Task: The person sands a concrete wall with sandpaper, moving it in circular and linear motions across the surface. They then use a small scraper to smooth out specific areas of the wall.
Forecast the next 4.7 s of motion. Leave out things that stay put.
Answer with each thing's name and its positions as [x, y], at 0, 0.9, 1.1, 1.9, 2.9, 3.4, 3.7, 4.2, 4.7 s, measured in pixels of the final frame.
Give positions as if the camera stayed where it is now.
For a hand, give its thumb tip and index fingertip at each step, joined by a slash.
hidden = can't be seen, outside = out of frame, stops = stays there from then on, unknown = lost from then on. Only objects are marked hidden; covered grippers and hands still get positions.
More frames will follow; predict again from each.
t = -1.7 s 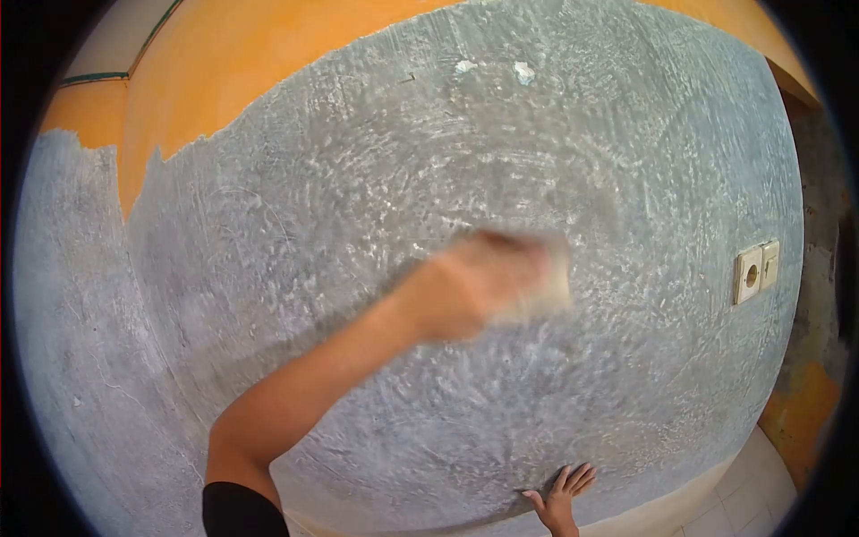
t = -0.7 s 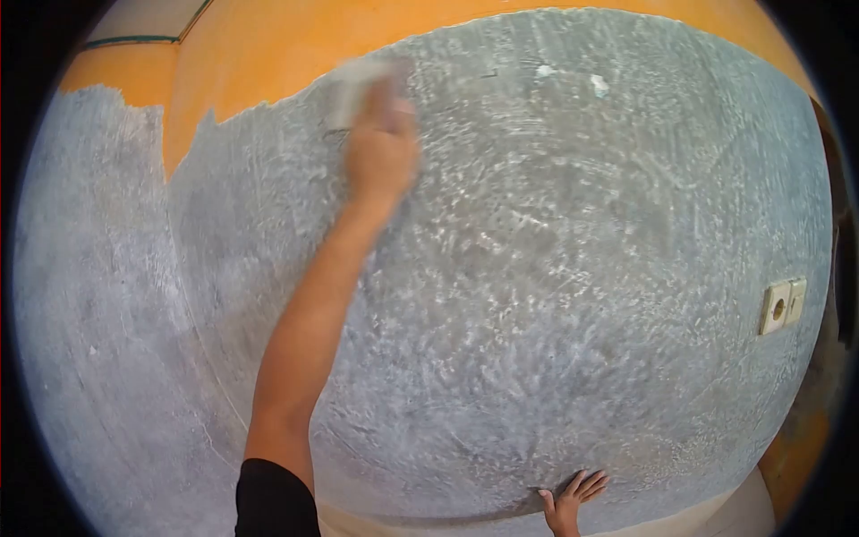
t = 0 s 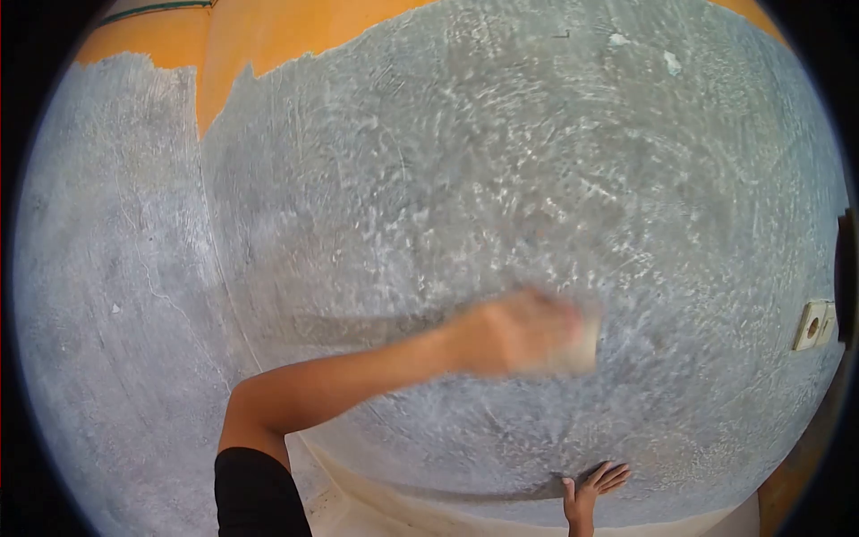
folded sandpaper sheet: [566, 338] [568, 420] [490, 225] [484, 286] [468, 378] [597, 357] [685, 332] [794, 282] [717, 399]
left hand: [549, 342]/[579, 326] [555, 412]/[585, 407] [494, 268]/[498, 229] [474, 314]/[489, 288] [406, 380]/[420, 367] unknown
right hand: [565, 479]/[612, 463] [569, 478]/[614, 462] [568, 477]/[613, 463] [505, 446]/[554, 440] [470, 396]/[465, 353] unknown

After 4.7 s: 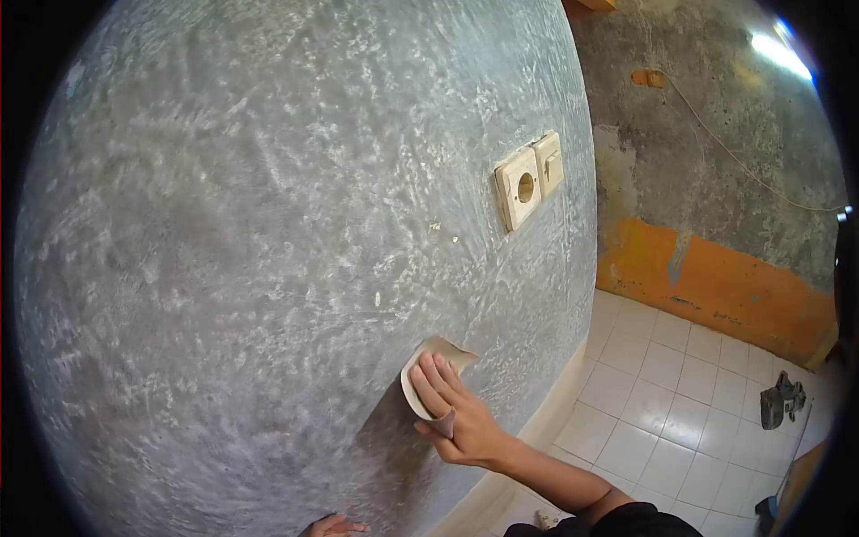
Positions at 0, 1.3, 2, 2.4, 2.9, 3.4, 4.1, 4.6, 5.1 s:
folded sandpaper sheet: [436, 376] [487, 404] [505, 405] [499, 422] [482, 435] [486, 416] [569, 325] [592, 321] [597, 296]
left hand: outside/[340, 521] [299, 535]/[343, 514] [294, 533]/[344, 514] [292, 535]/[344, 515] [289, 534]/[343, 515] [291, 529]/[344, 515] [429, 482]/[444, 460] [538, 384]/[528, 384] [536, 374]/[525, 375]
right hand: [422, 419]/[413, 365] [464, 432]/[475, 393] [485, 429]/[486, 398] [483, 443]/[489, 412] [466, 462]/[467, 429] [466, 440]/[477, 402] [561, 323]/[556, 324] [593, 313]/[578, 318] [603, 285]/[588, 289]

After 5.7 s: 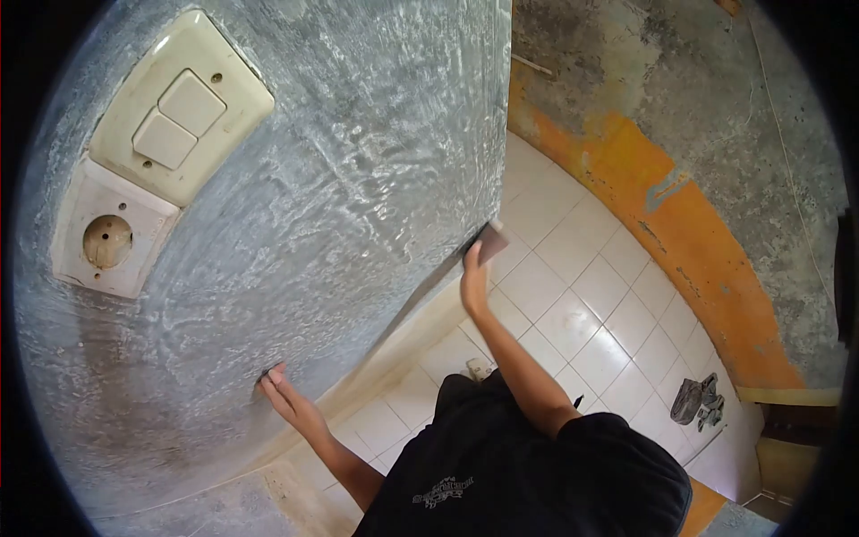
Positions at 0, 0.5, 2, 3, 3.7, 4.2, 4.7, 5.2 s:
folded sandpaper sheet: [489, 242] [479, 256] [484, 257] [455, 281] [424, 300] stops
left hand: [272, 376]/[283, 368] [278, 375]/[286, 367] [291, 370]/[288, 364] [293, 383]/[289, 372] [275, 415]/[276, 405] [281, 417]/[284, 407] [290, 401]/[291, 390] [295, 399]/[297, 387]
right hand: [483, 235]/[473, 235] [470, 256]/[473, 247] [477, 281]/[481, 249] [456, 300]/[456, 268] [413, 320]/[409, 315] [411, 324]/[409, 311] [411, 318]/[409, 303] [414, 311]/[415, 300]

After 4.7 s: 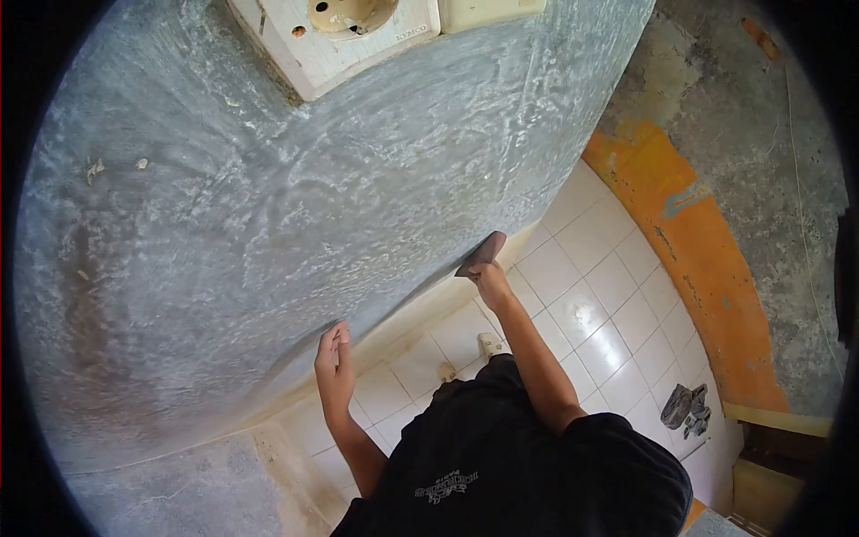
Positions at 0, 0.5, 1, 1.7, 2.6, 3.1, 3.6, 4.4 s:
folded sandpaper sheet: [483, 252] [483, 253] [485, 253] [480, 255] [485, 250] [480, 273] [487, 246] [487, 241]
left hand: [343, 336]/[343, 325] [347, 335]/[348, 324] [354, 331]/[354, 320] [351, 330]/[351, 319] [362, 318]/[363, 307] [361, 319]/[363, 309] [359, 325]/[359, 314] [367, 331]/[363, 316]

